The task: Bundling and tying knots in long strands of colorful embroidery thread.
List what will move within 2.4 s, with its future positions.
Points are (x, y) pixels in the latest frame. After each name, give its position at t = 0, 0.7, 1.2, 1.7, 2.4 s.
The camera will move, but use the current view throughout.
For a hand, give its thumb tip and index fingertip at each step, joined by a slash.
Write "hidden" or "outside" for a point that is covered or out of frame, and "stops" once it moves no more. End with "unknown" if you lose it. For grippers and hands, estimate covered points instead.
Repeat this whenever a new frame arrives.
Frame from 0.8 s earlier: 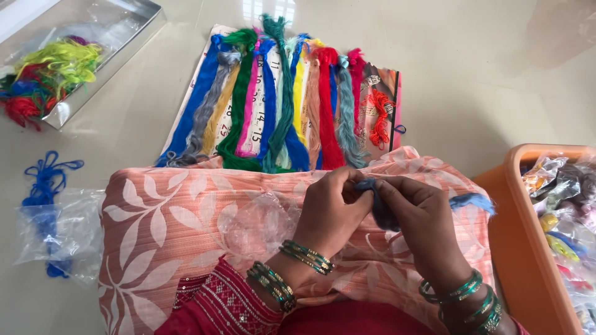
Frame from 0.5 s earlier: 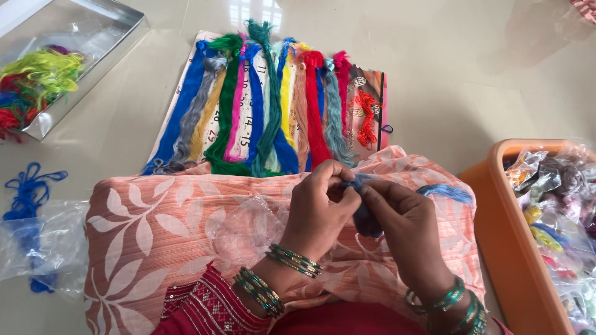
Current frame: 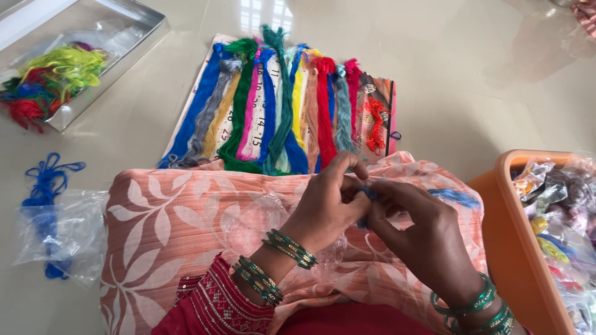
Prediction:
light blue embroidery thread skein: (369, 197) (378, 195) (391, 213) (376, 208) (452, 195)
left hand: (367, 199)/(363, 177) (383, 198)/(368, 190) (383, 205)/(383, 210) (370, 202)/(365, 207) (379, 218)/(361, 213)
right hand: (375, 213)/(374, 184) (387, 202)/(390, 189) (397, 208)/(398, 202) (395, 227)/(386, 201) (374, 231)/(376, 201)

